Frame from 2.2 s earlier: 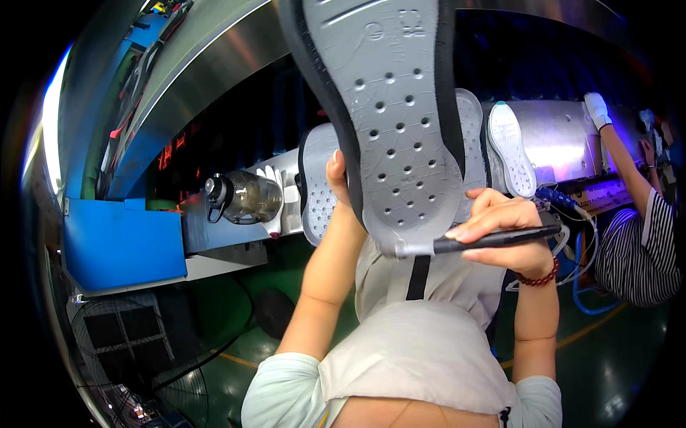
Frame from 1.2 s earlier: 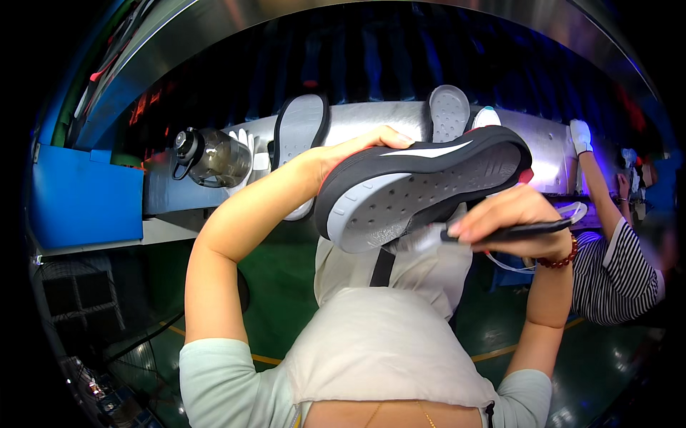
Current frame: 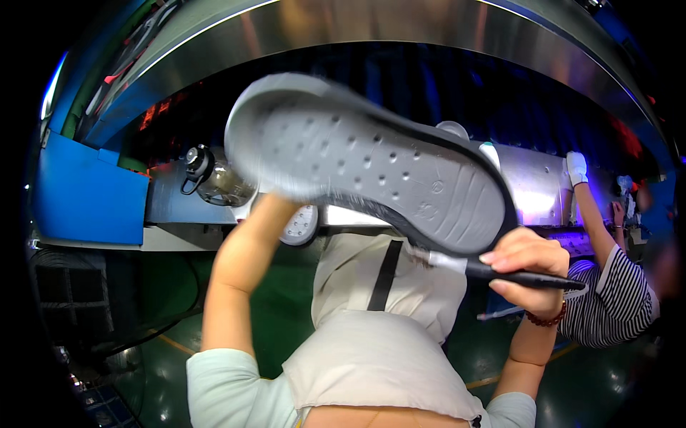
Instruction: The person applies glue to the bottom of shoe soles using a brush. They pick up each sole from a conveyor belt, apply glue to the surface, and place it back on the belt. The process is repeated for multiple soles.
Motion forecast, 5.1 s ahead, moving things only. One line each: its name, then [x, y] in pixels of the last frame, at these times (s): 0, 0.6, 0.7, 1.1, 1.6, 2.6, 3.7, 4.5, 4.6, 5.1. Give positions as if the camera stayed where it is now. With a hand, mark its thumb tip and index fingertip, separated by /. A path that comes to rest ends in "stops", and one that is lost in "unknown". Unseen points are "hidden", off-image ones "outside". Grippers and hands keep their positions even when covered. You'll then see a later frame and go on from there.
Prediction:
grey and black shoe sole with red toe tip: [370, 166] [385, 170] [388, 174] [381, 163] [372, 124] [426, 85] [460, 191] [423, 211] [424, 209] [421, 201]
black-handled glue brush with tube: [498, 274] [432, 306] [460, 283] [472, 237] [482, 260] [479, 238] [481, 254] [507, 261] [505, 256] [532, 237]
left hand: [310, 127]/[359, 136] [330, 136]/[395, 131] [328, 139]/[393, 129] [309, 124]/[366, 99] [283, 83]/[348, 56] [338, 140]/[388, 115] [422, 161]/[444, 174] [377, 183]/[396, 194] [366, 184]/[385, 194] [331, 191]/[357, 194]
right hand: [488, 273]/[489, 256] [426, 288]/[425, 282] [442, 274]/[444, 265] [451, 256]/[452, 243] [472, 267]/[475, 252] [456, 248]/[461, 229] [471, 261]/[466, 253] [499, 270]/[492, 262] [497, 263]/[493, 257] [514, 244]/[512, 232]

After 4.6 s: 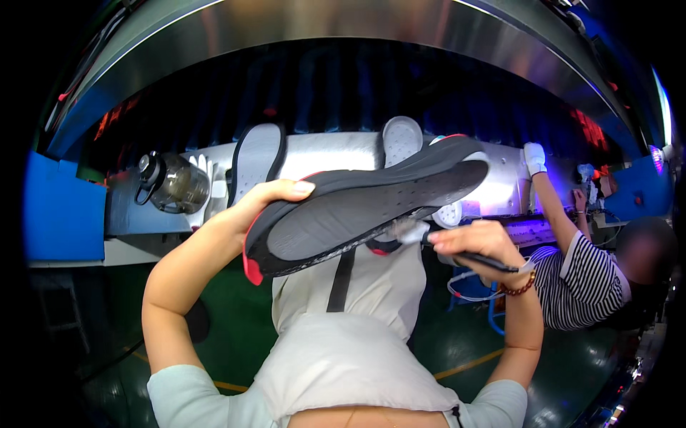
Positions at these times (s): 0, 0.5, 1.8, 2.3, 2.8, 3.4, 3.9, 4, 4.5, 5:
grey and black shoe sole with red toe tip: [370, 208] [372, 196] [350, 183] [325, 168] [332, 169] stops
grey and black shoe sole with red toe tip: [257, 163] [257, 163] [257, 163] [257, 163] [257, 163] [254, 180] [324, 214] [323, 197] [338, 163] [372, 178]
black-handled glue brush with tube: [459, 249] [486, 229] [414, 158] [359, 235] [468, 197] [471, 202] [472, 205] [476, 208] [473, 209] [456, 199]
left hand: [306, 186]/[328, 195] [272, 195]/[302, 196] [294, 195]/[322, 191] [276, 186]/[305, 179] [274, 239]/[294, 249] [226, 248]/[232, 227] [228, 218]/[290, 200] [220, 204]/[285, 183] [265, 173]/[317, 162] [323, 168]/[368, 169]
right hand: [451, 257]/[445, 252] [468, 236]/[464, 225] [400, 158]/[402, 151] [353, 235]/[346, 226] [481, 209]/[478, 198] [485, 212]/[481, 202] [480, 216]/[479, 203] [479, 217]/[479, 204] [477, 215]/[479, 205] [459, 200]/[455, 186]

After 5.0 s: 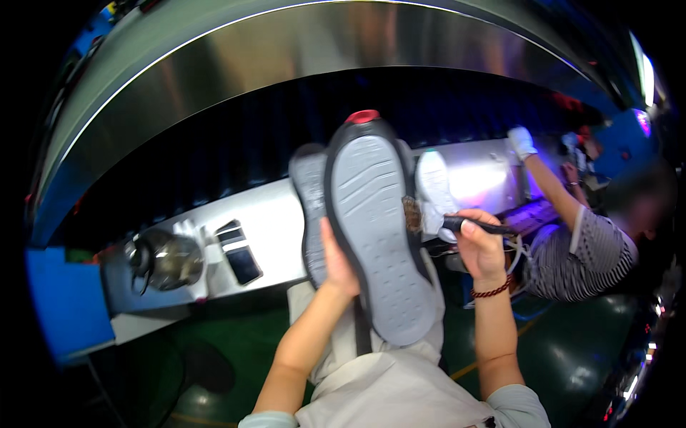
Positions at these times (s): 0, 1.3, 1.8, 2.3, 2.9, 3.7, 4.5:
grey and black shoe sole with red toe tip: [377, 230] [399, 239] [400, 225] [380, 184] [347, 162] [351, 143] [439, 204]
black-handled glue brush with tube: [463, 225] [442, 243] [462, 224] [465, 261] [472, 252] [485, 265] [481, 300]
left hand: [319, 219]/[364, 206] [333, 217]/[386, 208] [333, 204]/[392, 200] [304, 187]/[362, 154] [262, 173]/[347, 107] [250, 132]/[322, 81] [393, 179]/[426, 192]
right hand: [466, 226]/[459, 212] [422, 248]/[416, 234] [442, 246]/[436, 229] [452, 267]/[449, 251] [453, 272]/[452, 257] [473, 280]/[471, 264] [471, 310]/[465, 301]

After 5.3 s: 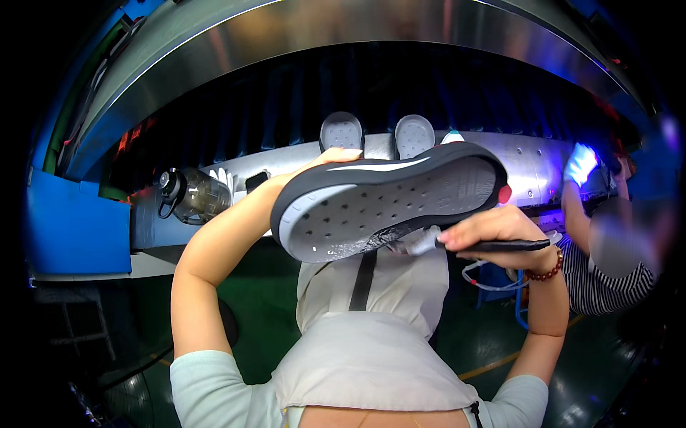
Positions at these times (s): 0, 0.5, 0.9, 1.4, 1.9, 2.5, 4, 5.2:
grey and black shoe sole with red toe tip: [391, 203] [383, 191] [365, 193] [377, 195] [358, 179] [337, 145] [407, 96] [426, 212]
black-handled glue brush with tube: [477, 245] [481, 222] [458, 252] [435, 207] [421, 278] [438, 281] [437, 229] [472, 274]
left hand: [358, 148]/[384, 171] [337, 146]/[369, 169] [311, 148]/[348, 166] [334, 149]/[385, 152] [309, 144]/[361, 135] [263, 124]/[318, 90] [311, 129]/[360, 110] [390, 172]/[417, 189]
right hand: [466, 256]/[457, 246] [467, 235]/[462, 222] [447, 263]/[440, 245] [425, 207]/[422, 196] [403, 269]/[402, 259] [423, 277]/[423, 265] [423, 245]/[422, 227] [462, 275]/[454, 270]

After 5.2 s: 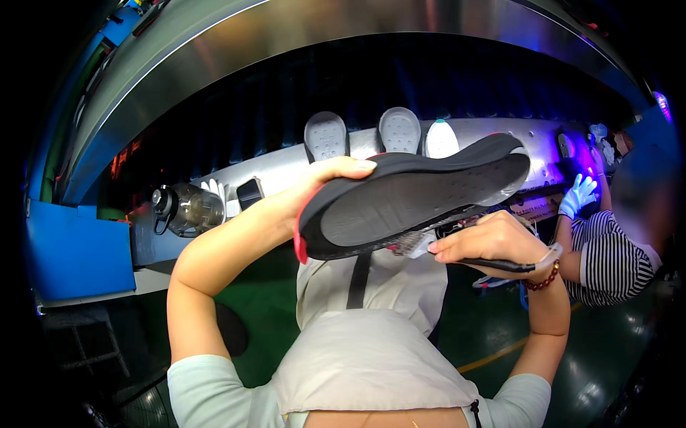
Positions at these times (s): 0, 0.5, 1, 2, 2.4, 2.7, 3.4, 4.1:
grey and black shoe sole with red toe tip: [413, 198] [405, 194] [433, 187] outside stops
grey and black shoe sole with red toe tip: hidden hidden outside outside outside outside outside [430, 77]
black-handled glue brush with tube: [469, 258] [497, 239] [463, 221] [464, 201] [468, 198] [473, 204] [484, 213] [505, 193]
left hand: [368, 160]/[401, 175] [337, 165]/[368, 178] [369, 171]/[401, 182] outside outside [577, 27]/[572, 3] outside [379, 208]/[367, 138]
right hand: [459, 260]/[450, 256] [486, 246]/[480, 239] [464, 226]/[456, 209] [464, 204]/[460, 191] [462, 200]/[464, 192] [457, 211]/[458, 204] [479, 212]/[481, 206] [508, 194]/[508, 186]

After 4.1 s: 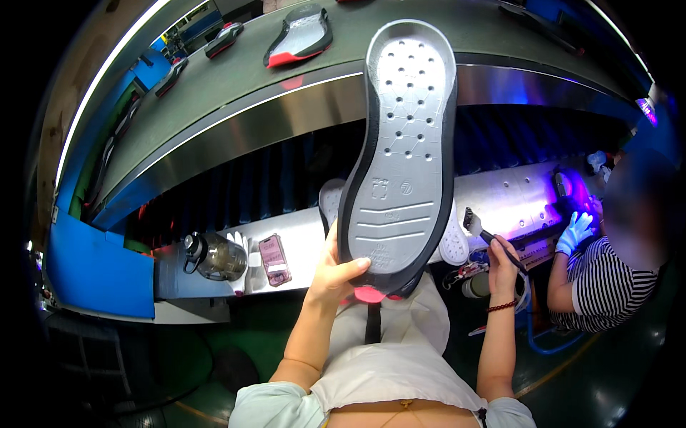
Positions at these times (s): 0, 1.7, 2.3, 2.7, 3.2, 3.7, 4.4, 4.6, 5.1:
grey and black shoe sole with red toe tip: [400, 160] [398, 263] [365, 228] [350, 213] [368, 200] [387, 190] [404, 189] [406, 195] [429, 261]
black-handled glue brush with tube: [494, 242] [441, 267] [445, 264] [442, 295] [457, 283] [437, 285] [437, 280] [433, 308] [451, 296]
left hand: [365, 265]/[360, 209] [341, 222]/[403, 210] [295, 215]/[333, 179] [269, 206]/[306, 164] [277, 174]/[348, 142] [321, 228]/[365, 204] [339, 211]/[378, 193] [339, 202]/[378, 194] [398, 234]/[418, 244]
right hand: [497, 242]/[497, 235] [431, 263]/[426, 249] [433, 277]/[429, 265] [434, 305]/[430, 295] [458, 290]/[454, 278] [430, 291]/[430, 278] [433, 291]/[429, 278] [430, 321]/[423, 308] [448, 306]/[440, 299]

